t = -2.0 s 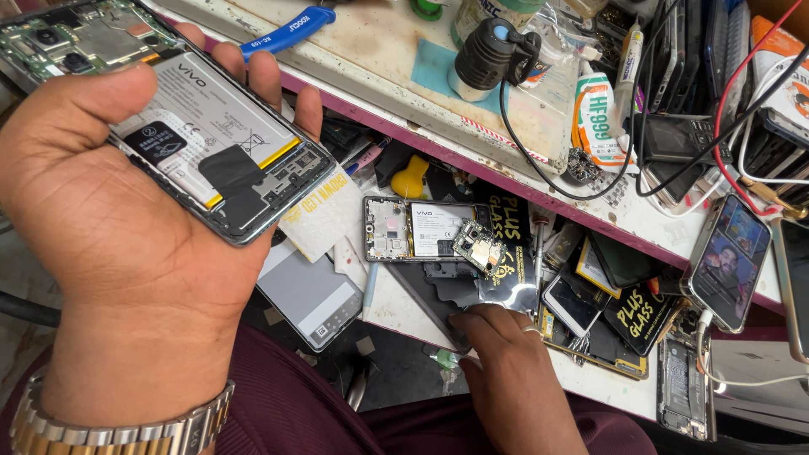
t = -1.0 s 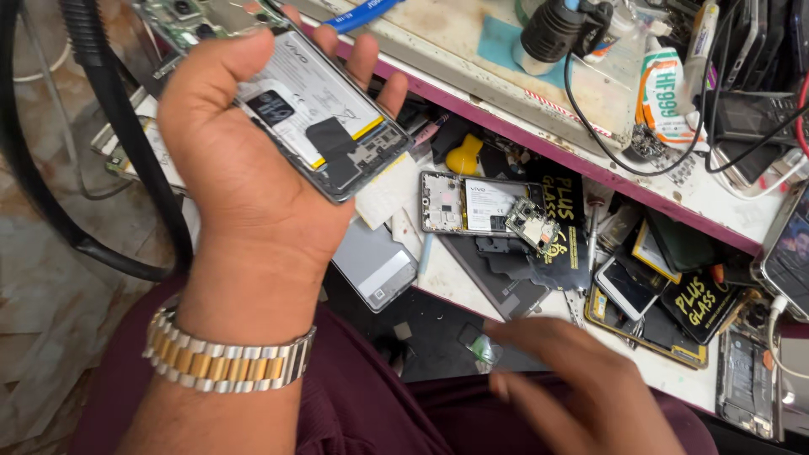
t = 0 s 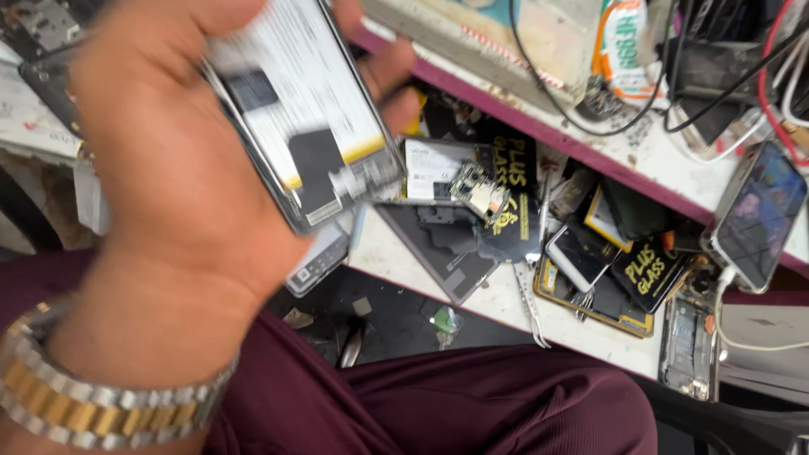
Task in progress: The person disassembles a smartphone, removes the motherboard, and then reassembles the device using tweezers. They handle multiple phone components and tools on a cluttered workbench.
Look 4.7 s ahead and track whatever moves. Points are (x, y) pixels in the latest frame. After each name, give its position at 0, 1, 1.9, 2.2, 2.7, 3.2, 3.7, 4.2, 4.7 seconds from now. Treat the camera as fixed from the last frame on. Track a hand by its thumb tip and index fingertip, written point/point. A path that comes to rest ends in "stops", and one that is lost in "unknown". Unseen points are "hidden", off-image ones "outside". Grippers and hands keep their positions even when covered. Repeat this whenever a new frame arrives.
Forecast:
opened Vivo smartphone with white battery: (288, 91) (482, 203) (464, 223) (469, 220) (482, 237) (502, 261) (515, 278) (506, 281) (501, 280)
curved metal tweezers: (528, 303) (528, 303) (660, 227) (731, 232) outside (659, 314) (683, 310) (665, 303) (662, 290)
green motherboard with cameras and copper patches: hidden (495, 88) (484, 119) (483, 127) (500, 155) (526, 186) (539, 220) (528, 222) (522, 224)
left hand: outside/(325, 10) (404, 36)/(549, 127) (420, 81)/(516, 139) (417, 94)/(521, 150) (449, 121)/(534, 172) (527, 254)/(545, 218) (531, 286)/(559, 243) (522, 293)/(537, 254) (516, 297)/(533, 253)
right hand: (385, 447)/(380, 432) (529, 319)/(560, 301) (686, 282)/(732, 235) (764, 286)/outside outside (607, 291)/(620, 261) (632, 274)/(651, 256) (610, 270)/(626, 251) (621, 270)/(622, 248)

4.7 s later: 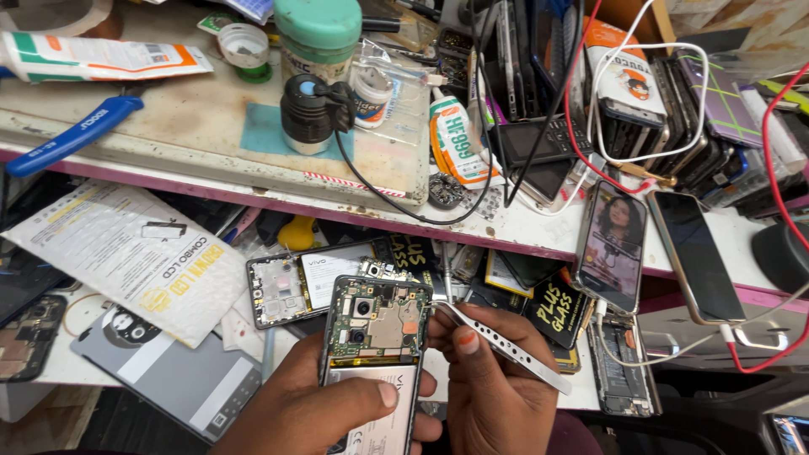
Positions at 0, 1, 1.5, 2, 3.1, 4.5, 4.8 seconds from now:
opened Vivo smartphone with white battery: (373, 378) (374, 379) (373, 384) (375, 384) (355, 370) stops
curved metal tweezers: (503, 345) (499, 338) (495, 337) (490, 340) (579, 328) (491, 366) (484, 363)
green motherboard with cameras and copper patches: (380, 320) (381, 318) (378, 322) (378, 318) (353, 299) stops
left hand: (381, 394)/(404, 338) (390, 371)/(407, 335) (396, 348)/(414, 338) (393, 342)/(410, 333) (371, 321)/(387, 314) (382, 348)/(404, 326) (382, 349)/(402, 318)
right hand: (470, 336)/(470, 313) (470, 333)/(466, 311) (470, 331)/(464, 312) (472, 340)/(467, 314) (570, 323)/(631, 268) (437, 347)/(447, 330) (431, 352)/(443, 332)

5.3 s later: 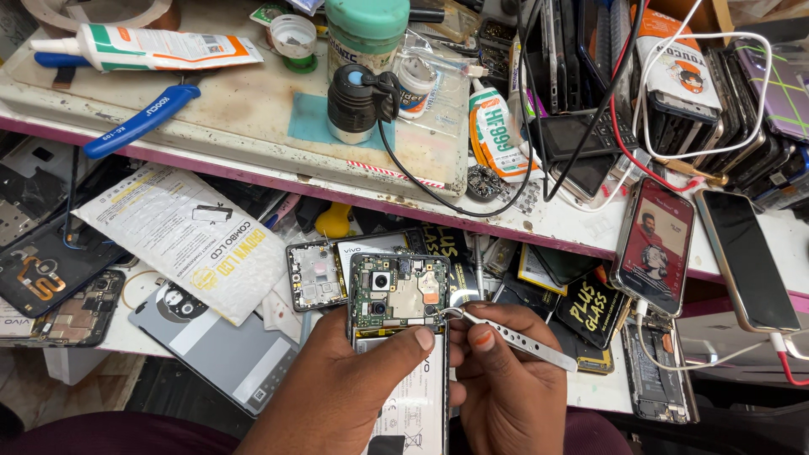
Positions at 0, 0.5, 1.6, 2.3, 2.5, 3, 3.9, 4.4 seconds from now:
curved metal tweezers: (513, 337) (512, 337) (480, 377) (477, 365) (480, 361) (478, 358) (472, 367) (466, 376)
green motherboard with cameras and copper patches: (399, 291) (399, 292) (403, 292) (415, 300) (421, 313) (416, 302) (400, 294) (401, 294)
left hand: (425, 330)/(438, 309) (428, 349)/(445, 319) (418, 369)/(446, 313) (425, 377)/(439, 309) (429, 384)/(445, 309) (426, 379)/(445, 306) (422, 368)/(444, 315) (414, 375)/(436, 311)
right hand: (481, 331)/(480, 315) (489, 332)/(486, 309) (431, 344)/(431, 320) (428, 350)/(440, 324) (432, 358)/(444, 331) (431, 353)/(446, 325) (425, 351)/(433, 324) (420, 353)/(415, 322)

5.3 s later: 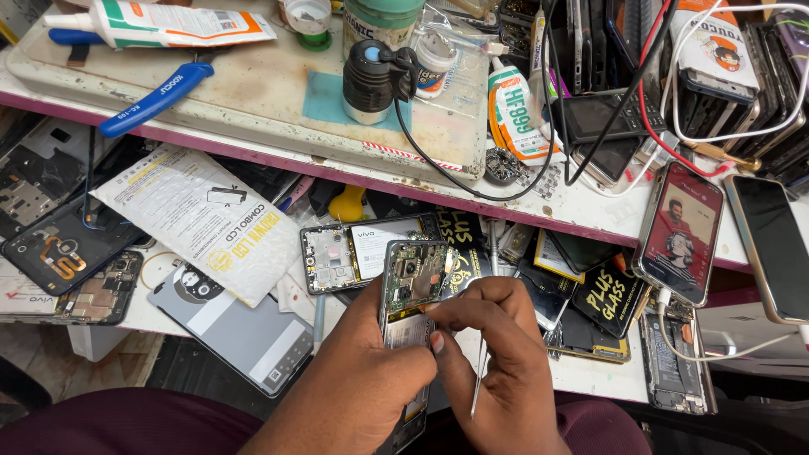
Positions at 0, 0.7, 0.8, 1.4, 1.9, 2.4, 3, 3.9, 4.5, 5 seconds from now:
opened Vivo smartphone with white battery: (408, 337) (413, 343) (415, 345) (409, 341) (408, 347) (413, 348) (411, 347) (410, 345) (414, 345) (418, 352)
curved metal tweezers: (480, 364) (483, 368) (485, 363) (480, 377) (569, 372) (559, 364) (532, 367) (539, 360) (521, 374) (544, 338)
left hand: (429, 345)/(448, 288) (434, 359)/(432, 279) (432, 363)/(438, 293) (432, 352)/(455, 297) (427, 292)/(445, 291) (428, 312)/(440, 292) (424, 311)/(444, 298) (428, 310)/(450, 295) (429, 315)/(448, 303) (435, 325)/(451, 292)
right hand: (438, 341)/(435, 310) (432, 349)/(428, 313) (434, 352)/(436, 321) (434, 351)/(428, 325) (538, 343)/(520, 323) (501, 337)/(519, 323) (480, 331)/(490, 319) (486, 329)/(498, 315) (471, 324)/(483, 302) (505, 323)/(508, 305)

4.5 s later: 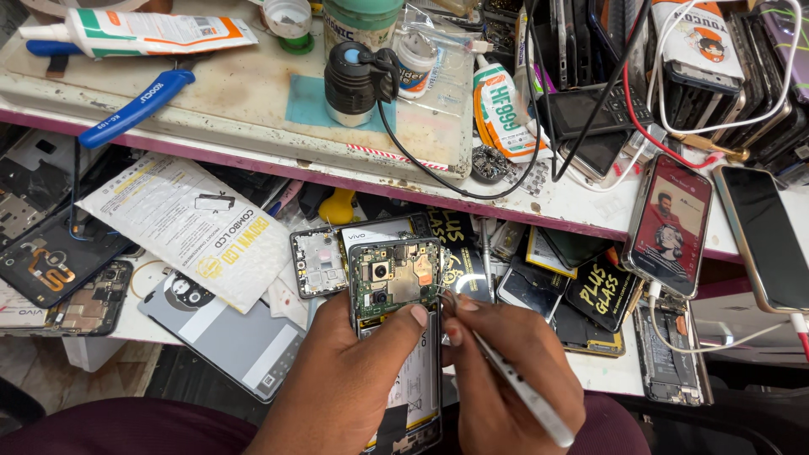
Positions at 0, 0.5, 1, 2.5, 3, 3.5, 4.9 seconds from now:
opened Vivo smartphone with white battery: (401, 346) (405, 354) (403, 352) (9, 247) (16, 251) (95, 254) (345, 320)
curved metal tweezers: (508, 372) (531, 335) (577, 338) (306, 422) (250, 422) hidden (534, 304)
green motherboard with cameras and copper patches: (397, 276) (401, 278) (406, 279) (273, 339) (256, 328) hidden (240, 332)
green motherboard with silver shields: (407, 250) (407, 250) (407, 250) (407, 250) (407, 250) (401, 252) (452, 259)
left hand: (415, 316)/(434, 303) (421, 326)/(437, 292) (423, 320)/(441, 299) outside outside/(17, 173) (99, 228)/(140, 185) (342, 321)/(357, 246)
right hand: (457, 323)/(468, 301) (492, 321)/(495, 303) (572, 325)/(541, 297) (284, 369)/(281, 361) (245, 376)/(225, 359) (404, 267)/(399, 244) (488, 274)/(490, 273)

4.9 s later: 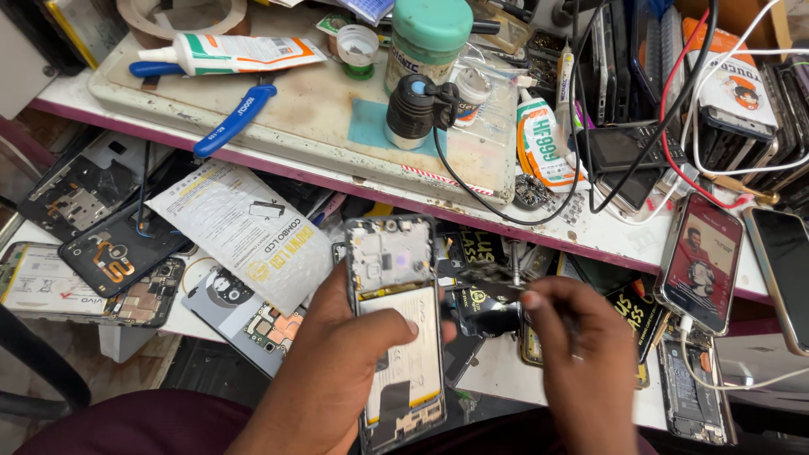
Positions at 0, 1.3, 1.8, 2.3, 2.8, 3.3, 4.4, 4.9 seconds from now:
opened Vivo smartphone with white battery: (397, 331) (469, 382) (462, 384) (462, 385) (458, 388) (454, 390) (455, 392) (461, 397)
curved metal tweezers: (573, 331) (594, 356) (585, 355) (582, 355) (578, 354) (564, 358) (568, 371) (569, 364)
green motherboard with silver shields: (487, 281) (490, 325) (480, 330) (481, 327) (476, 332) (472, 336) (472, 341) (476, 343)
left hand: (397, 331)/(409, 262) (489, 370)/(493, 300) (448, 299)/(493, 334) (448, 300)/(490, 332) (449, 301)/(489, 331) (448, 304)/(483, 330) (437, 306)/(477, 332) (442, 301)/(482, 333)
right hand: (528, 298)/(529, 297) (551, 323)/(534, 320) (539, 325)/(521, 323) (539, 324)/(523, 321) (532, 326)/(516, 328) (510, 331)/(501, 329) (505, 340)/(521, 321) (517, 333)/(503, 324)

